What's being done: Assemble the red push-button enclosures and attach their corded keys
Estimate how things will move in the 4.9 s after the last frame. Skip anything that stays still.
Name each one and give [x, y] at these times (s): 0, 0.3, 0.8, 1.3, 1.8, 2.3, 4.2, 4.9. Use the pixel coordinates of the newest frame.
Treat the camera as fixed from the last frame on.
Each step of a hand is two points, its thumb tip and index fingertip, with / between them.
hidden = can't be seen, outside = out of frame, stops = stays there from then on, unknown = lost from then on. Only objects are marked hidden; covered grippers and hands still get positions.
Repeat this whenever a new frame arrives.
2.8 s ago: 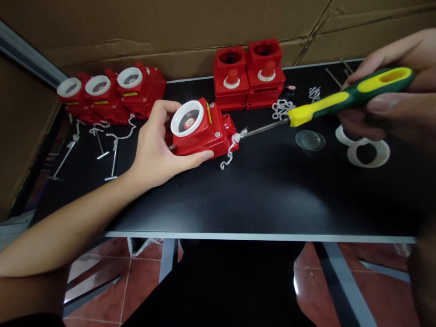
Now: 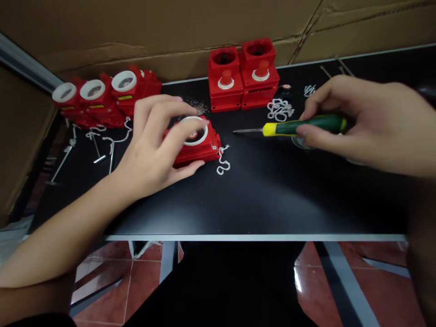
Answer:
red push-button enclosure with white ring: [196, 143] [193, 141] [193, 141] [190, 147] [187, 154] [185, 146] [180, 141] [183, 147]
green and yellow screwdriver: [290, 129] [261, 147] [259, 146] [258, 143] [262, 145] stops
white cord: [223, 162] [223, 162] [206, 151] [217, 160] [226, 168] [242, 174] [317, 95] [291, 124]
left hand: [202, 161]/[207, 130] [202, 176]/[231, 182] [182, 159]/[197, 158] unknown
right hand: [292, 139]/[305, 123] [272, 151]/[286, 149] [270, 150]/[288, 152] [259, 151]/[258, 144] [241, 174]/[234, 182] [257, 178]/[273, 197] outside/[397, 68] [357, 53]/[337, 102]

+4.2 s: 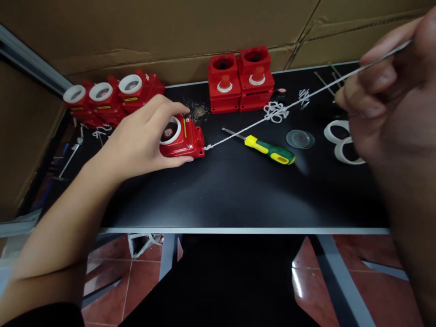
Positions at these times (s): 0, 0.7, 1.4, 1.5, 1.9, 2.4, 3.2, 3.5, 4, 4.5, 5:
red push-button enclosure with white ring: [181, 140] [183, 145] [181, 157] [183, 157] [181, 159] [157, 155] [157, 155] [157, 155] [157, 155] [180, 144] [187, 136]
green and yellow screwdriver: [259, 145] [259, 145] [259, 145] [259, 145] [259, 145] [259, 145] [259, 145] [259, 145] [249, 141] [254, 127] [266, 131]
white cord: [307, 98] [283, 123] [240, 152] [241, 154] [236, 158] [199, 150] [203, 149] [209, 155] [232, 185] [233, 171] [233, 171]
left hand: [189, 167]/[188, 115] [190, 151]/[199, 139] [185, 156]/[190, 152] [184, 156]/[190, 154] [183, 159]/[190, 153] [251, 193]/[247, 175] [243, 190]/[239, 193] [241, 199]/[234, 196] [222, 187]/[238, 185] [173, 162]/[171, 143] [188, 156]/[184, 127]
right hand: [413, 4]/[374, 75] [328, 63]/[320, 104] [283, 119]/[270, 150] [283, 122]/[270, 153] [279, 129]/[264, 160] [237, 184]/[253, 202] [227, 205]/[235, 207] [229, 210]/[232, 209] [255, 150]/[255, 151] [258, 141]/[258, 144] [258, 141]/[258, 147]

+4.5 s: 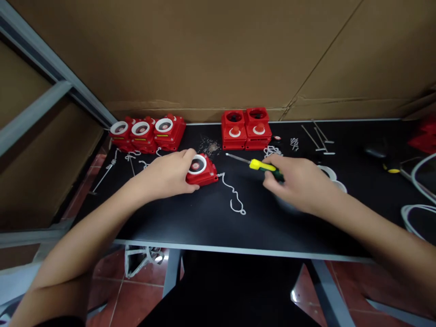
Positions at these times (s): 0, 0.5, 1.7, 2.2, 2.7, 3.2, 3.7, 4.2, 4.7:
red push-button enclosure with white ring: [198, 171] [206, 166] [210, 169] [211, 168] [212, 169] stops
green and yellow screwdriver: [259, 165] [270, 173] [269, 181] [268, 181] [273, 181] stops
left hand: [190, 185]/[189, 169] [205, 182]/[203, 158] [210, 188]/[213, 160] [209, 187]/[217, 159] [210, 188]/[217, 158] [210, 189]/[210, 163] [209, 192]/[216, 162] [213, 188]/[217, 163] [214, 189]/[218, 162]
right hand: [261, 175]/[261, 176] [261, 176]/[261, 179] [266, 185]/[262, 183] [267, 187]/[262, 191] [269, 184]/[281, 184] [268, 192]/[269, 189] [274, 187]/[277, 185] [272, 193]/[266, 189] [273, 190]/[270, 185]

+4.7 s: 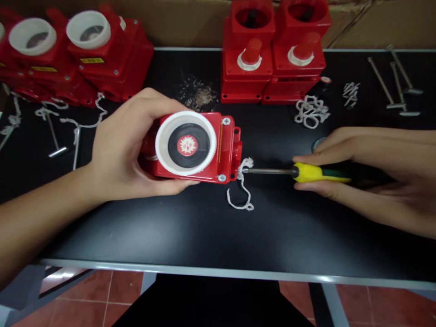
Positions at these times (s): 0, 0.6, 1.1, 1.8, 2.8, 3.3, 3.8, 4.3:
red push-button enclosure with white ring: [193, 148] [194, 146] [195, 154] [195, 152] [195, 145] [179, 146] stops
green and yellow screwdriver: [311, 173] [310, 170] [304, 174] [307, 174] [316, 157] [275, 164] [283, 166] [283, 166]
white cord: [247, 193] [247, 193] [247, 193] [247, 193] [247, 193] [236, 182] [246, 190] [233, 162]
left hand: [198, 179]/[206, 125] [203, 176]/[197, 122] [200, 174]/[205, 133] [200, 176]/[204, 130] [197, 164]/[193, 120] [214, 186]/[209, 186] [238, 188]/[242, 200] [248, 219]/[258, 227]
right hand: [304, 183]/[296, 171] [302, 174]/[310, 170] [293, 186]/[291, 166] [298, 183]/[291, 169] [316, 162]/[327, 150] [263, 167]/[272, 157] [250, 193]/[244, 187] [252, 215]/[247, 211]

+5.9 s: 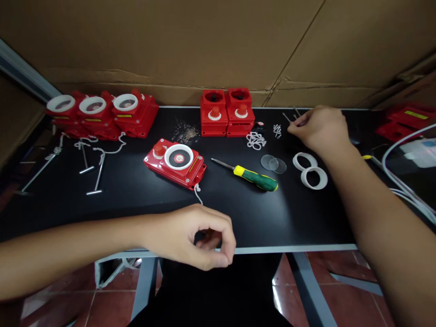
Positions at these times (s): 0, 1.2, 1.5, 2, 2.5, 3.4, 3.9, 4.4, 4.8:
white cord: [199, 195] [213, 209] [210, 210] [212, 211] [216, 213] [216, 190] [228, 196] stops
metal T-shaped key: [288, 120] [246, 199] [241, 200] [240, 203] [243, 205] [237, 187] stops
left hand: [229, 273]/[218, 270] [235, 198]/[212, 197] [233, 202]/[208, 194] [233, 205]/[215, 195] [238, 210]/[219, 211] [232, 230]/[232, 242] [227, 208]/[235, 216] [224, 195]/[234, 199] [227, 212]/[227, 214]
right hand: [282, 127]/[292, 120] [249, 196]/[246, 204] [246, 199]/[243, 204] [246, 203]/[244, 209] [248, 204]/[247, 212] [222, 233]/[228, 234] [230, 184]/[225, 190] [237, 185]/[234, 183] [232, 193]/[233, 200]

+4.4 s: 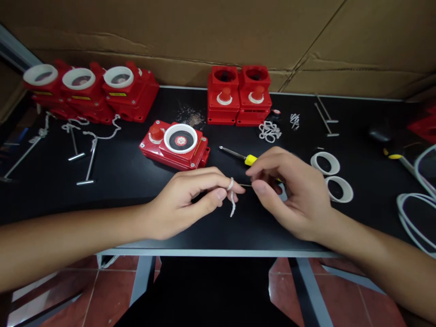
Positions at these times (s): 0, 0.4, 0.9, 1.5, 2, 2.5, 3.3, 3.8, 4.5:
white cord: [232, 197] [234, 198] [241, 185] [246, 199] [242, 206] [231, 198] [234, 205] [235, 200] [235, 207]
left hand: [232, 194]/[243, 199] [233, 211]/[232, 214] [222, 198]/[237, 205] [230, 200]/[221, 220] [231, 221]/[232, 226] [225, 196]/[229, 208] [231, 208]/[236, 216] [233, 202]/[233, 212] [232, 207]/[229, 218]
right hand: [247, 183]/[243, 180] [241, 191]/[241, 200] [254, 172]/[256, 182] [258, 193]/[263, 197] [249, 188]/[246, 196] [237, 199]/[255, 220] [244, 206]/[248, 225] [240, 196]/[264, 221] [238, 205]/[269, 225]

